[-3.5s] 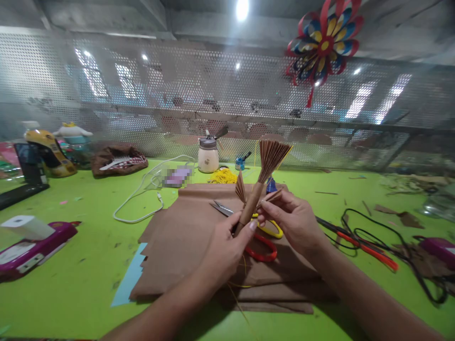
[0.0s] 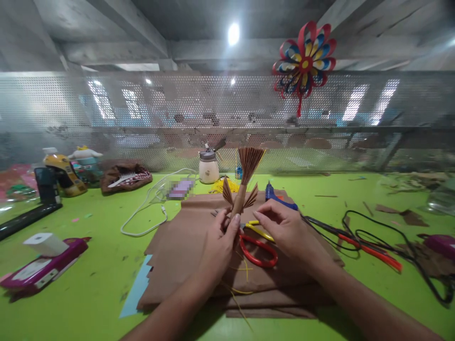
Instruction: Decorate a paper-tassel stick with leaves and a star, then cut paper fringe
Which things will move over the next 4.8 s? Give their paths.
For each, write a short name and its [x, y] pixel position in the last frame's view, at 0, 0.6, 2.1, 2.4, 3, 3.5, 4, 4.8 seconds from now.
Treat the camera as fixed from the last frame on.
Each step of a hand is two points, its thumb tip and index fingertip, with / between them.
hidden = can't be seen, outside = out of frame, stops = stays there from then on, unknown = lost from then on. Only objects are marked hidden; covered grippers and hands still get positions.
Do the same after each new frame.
brown paper tassel stick: [242, 192] [248, 198] [183, 238] [189, 247] [199, 262] stops
stack of brown paper sheets: [229, 256] [229, 256] [229, 256] [229, 256] [229, 256] [229, 256] [229, 256] [253, 247]
large light blue paper sheet: [136, 289] [136, 289] [136, 289] [136, 289] [136, 289] [136, 289] [136, 289] [175, 280]
left hand: [240, 217]/[240, 216] [243, 218]/[244, 220] [187, 227]/[185, 227] unknown
right hand: [260, 216]/[258, 220] [258, 219]/[254, 225] [267, 212]/[268, 219] [265, 216]/[266, 222] [250, 265]/[246, 266] [224, 309]/[225, 301] [228, 295]/[223, 293] [227, 268]/[231, 268]

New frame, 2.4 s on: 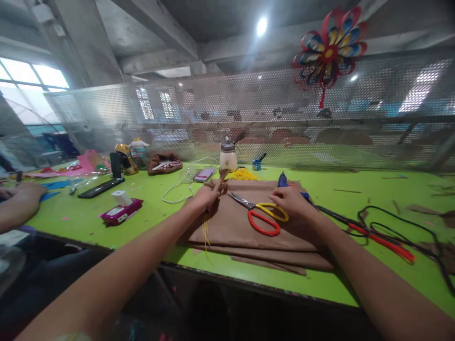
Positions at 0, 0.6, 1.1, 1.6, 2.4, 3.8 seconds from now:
brown paper tassel stick: [206, 192] [212, 204] stops
large light blue paper sheet: [173, 232] [173, 232] [173, 232] [173, 232] [196, 232] [200, 214]
right hand: [271, 197]/[272, 203] [250, 224]/[248, 226] [229, 251]/[230, 249] [233, 245]/[230, 245] [234, 226]/[237, 228] [234, 230]/[234, 217]

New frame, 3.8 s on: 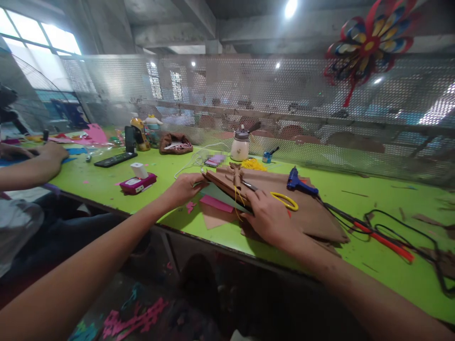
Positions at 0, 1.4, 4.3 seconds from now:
stack of brown paper sheets: [270, 202] [274, 203] [259, 201]
large light blue paper sheet: [215, 192] [212, 184] [194, 201]
left hand: [208, 186]/[213, 183] [212, 185]/[211, 183] [279, 183]/[279, 195]
right hand: [247, 210]/[247, 199] [247, 200]/[245, 202] [277, 188]/[278, 194]

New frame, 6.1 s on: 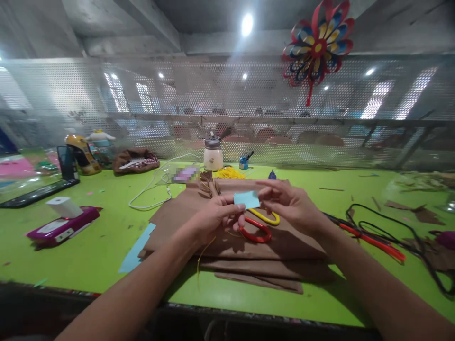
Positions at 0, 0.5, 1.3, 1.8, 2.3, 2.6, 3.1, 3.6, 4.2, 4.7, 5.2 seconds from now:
small light blue paper piece: [247, 200] [253, 212] [252, 202] [252, 204] [251, 204] [250, 204] [252, 202] [251, 199] [259, 212] stops
left hand: [246, 207]/[248, 211] [257, 221]/[256, 226] [256, 210]/[253, 216] [259, 213]/[254, 218] [255, 210]/[254, 216] [256, 210]/[256, 218] [256, 211]/[253, 216] [250, 208]/[251, 209] [255, 221]/[256, 225] [260, 222]/[260, 228] [260, 220]/[261, 227]
right hand: [264, 204]/[256, 186] [260, 222]/[258, 224] [256, 209]/[257, 211] stops

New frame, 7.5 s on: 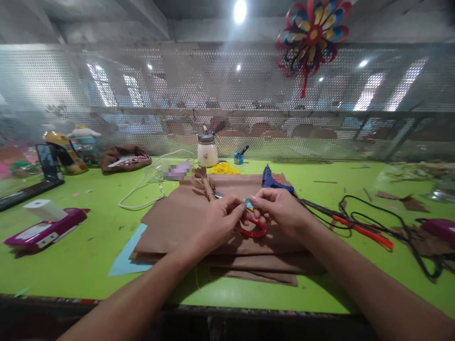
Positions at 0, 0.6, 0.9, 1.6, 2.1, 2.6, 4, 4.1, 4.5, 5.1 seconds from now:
left hand: [250, 207]/[249, 214] [248, 213]/[254, 204] [244, 216]/[254, 205] [245, 216]/[256, 207] [243, 208]/[248, 190] [246, 204]/[247, 206] [243, 200]/[243, 211] [244, 202]/[244, 212] [249, 205]/[247, 214] [243, 202]/[241, 209]
right hand: [252, 201]/[255, 210] [254, 198]/[246, 192] [255, 200]/[246, 190] [254, 196]/[246, 192] [255, 199]/[248, 190] [256, 202]/[248, 192] [251, 202]/[249, 204] [251, 202]/[250, 204] [250, 203]/[251, 206] [242, 204]/[245, 210]

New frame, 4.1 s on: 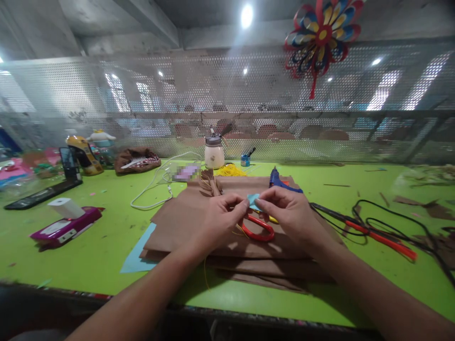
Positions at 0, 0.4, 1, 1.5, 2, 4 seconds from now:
left hand: [252, 204]/[252, 214] [257, 207]/[254, 216] [251, 204]/[249, 211] [250, 202]/[247, 213] [245, 198]/[239, 206] [247, 204]/[251, 216]
right hand: [259, 203]/[258, 206] [258, 205]/[259, 208] [250, 206]/[252, 212] [248, 204]/[259, 219] [263, 198]/[261, 201] [260, 201]/[264, 203]

